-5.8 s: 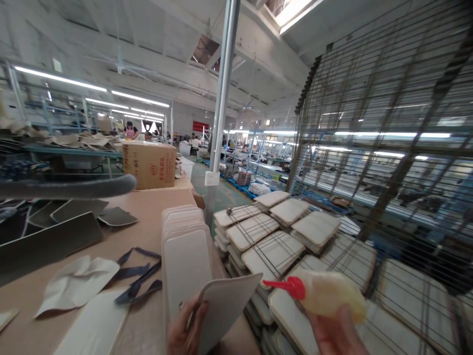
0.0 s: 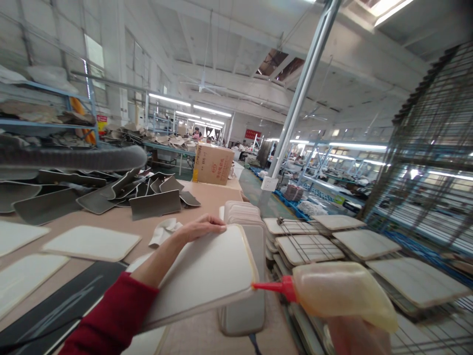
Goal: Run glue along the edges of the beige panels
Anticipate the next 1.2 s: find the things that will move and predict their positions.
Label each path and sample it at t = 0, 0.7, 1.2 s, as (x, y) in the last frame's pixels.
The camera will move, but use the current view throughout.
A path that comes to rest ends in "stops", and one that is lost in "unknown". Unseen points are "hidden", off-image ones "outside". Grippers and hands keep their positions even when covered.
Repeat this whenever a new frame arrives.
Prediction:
glue squeeze bottle with red nozzle: hidden (337, 277) (338, 267)
beige rounded panel: (203, 273) (208, 282) (210, 282)

